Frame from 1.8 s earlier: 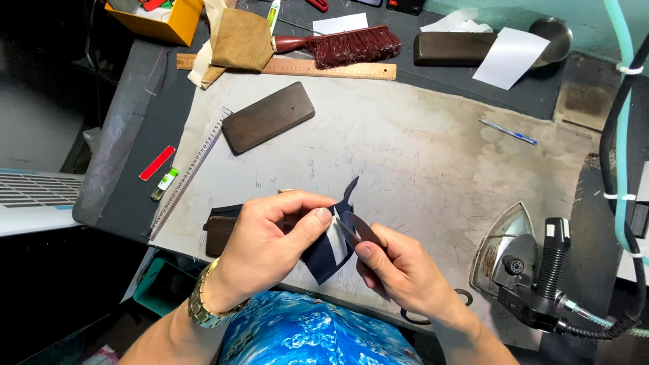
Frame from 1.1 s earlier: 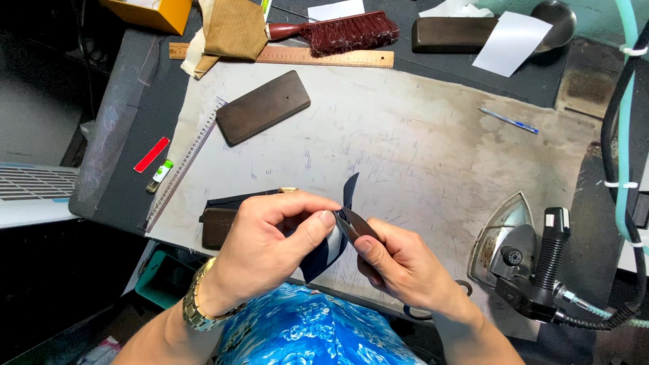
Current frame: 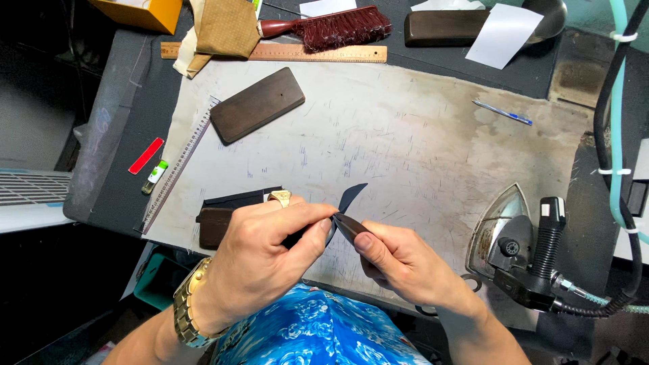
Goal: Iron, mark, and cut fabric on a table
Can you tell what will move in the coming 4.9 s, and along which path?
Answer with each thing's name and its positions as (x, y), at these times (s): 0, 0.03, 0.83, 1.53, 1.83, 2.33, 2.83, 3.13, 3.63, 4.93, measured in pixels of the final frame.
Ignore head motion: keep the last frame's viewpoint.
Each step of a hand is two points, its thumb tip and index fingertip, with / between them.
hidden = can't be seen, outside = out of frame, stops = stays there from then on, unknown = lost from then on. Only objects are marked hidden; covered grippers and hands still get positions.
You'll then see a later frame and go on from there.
large tailor's scissors: (398, 259) (398, 259) (414, 140) (421, 132) stops
small navy fabric piece with white strip: (330, 218) (329, 218) (297, 208) (316, 164) (339, 186) (348, 226) stops
clear plastic ruler: (180, 167) (180, 167) (180, 167) (180, 167) (180, 167) (181, 163) (164, 168) (335, 227) (357, 233) (356, 224)
pink triangular tailor's chalk: (416, 267) (416, 267) (416, 267) (416, 267) (416, 267) (416, 267) (416, 267) (416, 264) (409, 273) (385, 246)
left hand: (328, 222)/(338, 211) (327, 222)/(338, 212) (280, 189)/(294, 189) (293, 172)/(294, 172) (346, 205)/(349, 207) (164, 199)/(152, 200) (171, 229)/(171, 224) (330, 278)/(326, 282) (355, 264)/(352, 226) (350, 261)/(354, 227)
right hand: (360, 237)/(372, 263) (360, 237)/(372, 264) (362, 130)/(365, 120) (337, 280)/(335, 273) (325, 288)/(324, 279) (349, 253)/(347, 242) (373, 270)/(379, 259) (407, 274)/(428, 266) (398, 273)/(404, 274) (386, 252)/(388, 246)

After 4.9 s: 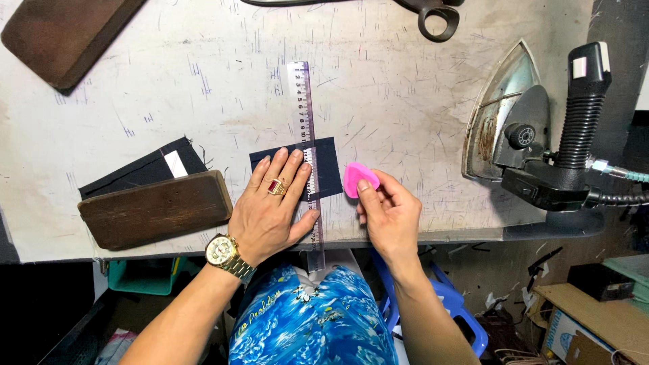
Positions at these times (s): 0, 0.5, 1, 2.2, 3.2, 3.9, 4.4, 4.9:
clear plastic ruler: (307, 165) (306, 166) (304, 166) (304, 165) (300, 168) (309, 180) (310, 174) (310, 172)
pink triangular tailor's chalk: (359, 178) (359, 178) (355, 170) (344, 153) (325, 189) (377, 210) (361, 187) (359, 176)
right hand: (362, 185)/(363, 175) (363, 184)/(367, 173) (359, 175)/(366, 164) (347, 157)/(358, 143) (321, 201)/(325, 187) (381, 216)/(390, 204) (367, 194)/(375, 181) (363, 184)/(372, 171)

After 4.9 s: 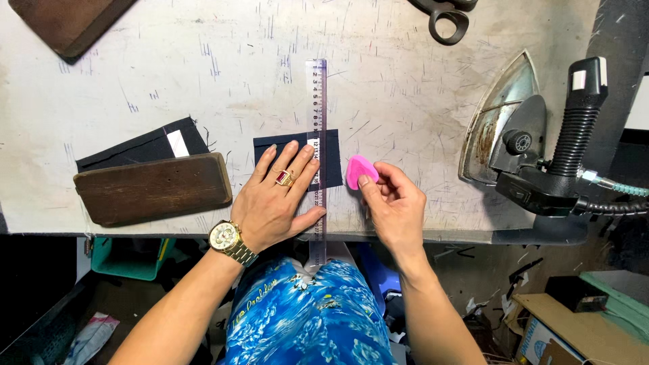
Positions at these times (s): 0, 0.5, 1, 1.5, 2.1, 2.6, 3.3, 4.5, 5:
large tailor's scissors: (444, 15) (444, 15) (444, 15) (444, 15) (444, 15) (444, 15) (444, 15) outside (400, 324)
small navy fabric piece with white strip: (302, 157) (302, 157) (302, 157) (302, 157) (302, 157) (302, 157) (302, 157) (325, 164) (327, 172)
clear plastic ruler: (316, 162) (317, 163) (317, 163) (317, 164) (316, 165) (310, 173) outside outside outside
pink triangular tailor's chalk: (360, 171) (360, 171) (358, 170) (348, 147) (336, 143) (380, 211) (413, 206) stops
left hand: (326, 207)/(320, 160) (326, 207)/(320, 160) (326, 206)/(320, 160) (326, 206)/(320, 160) (325, 205)/(319, 159) (314, 209)/(312, 178) (80, 217)/(95, 226) (306, 143)/(306, 134) (316, 177)/(315, 150)
right hand: (364, 179)/(373, 168) (364, 178)/(373, 167) (364, 177)/(372, 166) (348, 153)/(358, 141) (337, 149)/(339, 137) (377, 218)/(381, 205) (410, 57)/(407, 35) (392, 214)/(400, 233) (398, 322)/(396, 320)

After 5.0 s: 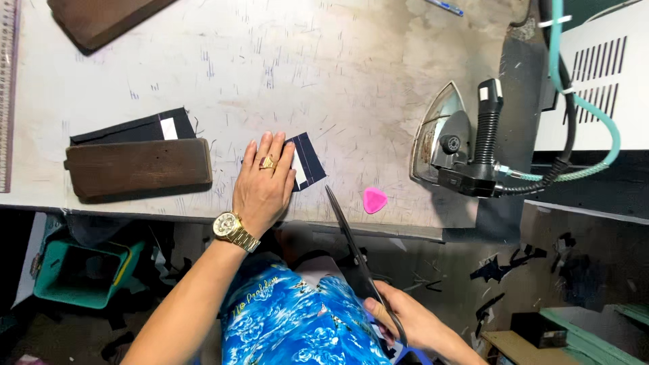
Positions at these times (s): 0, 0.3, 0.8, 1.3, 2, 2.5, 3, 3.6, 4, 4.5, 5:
large tailor's scissors: (360, 269) (341, 244) (331, 240) (330, 239) (333, 239) (333, 237) (324, 224) (325, 225) (316, 213) (316, 214) (304, 197)
right hand: (362, 300)/(361, 305) (349, 289)/(338, 291) (333, 284)/(332, 280) (332, 283)/(332, 275) (335, 283)/(334, 278) (336, 282)/(335, 283) (329, 273)/(332, 271) (329, 277)/(335, 280) (320, 263)/(326, 264) (321, 266)/(328, 269) (313, 249)/(321, 256)

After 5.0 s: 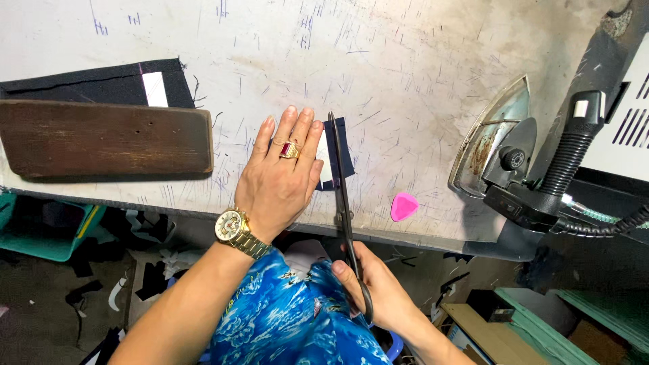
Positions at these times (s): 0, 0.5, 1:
large tailor's scissors: (346, 221) (345, 221) (390, 212)
small navy fabric piece with white strip: (330, 154) (330, 154) (298, 148)
left hand: (319, 157)/(321, 121) (319, 157)/(321, 122) (339, 169)/(343, 149)
right hand: (332, 263)/(335, 264) (331, 263)/(335, 261) (369, 259)/(367, 245)

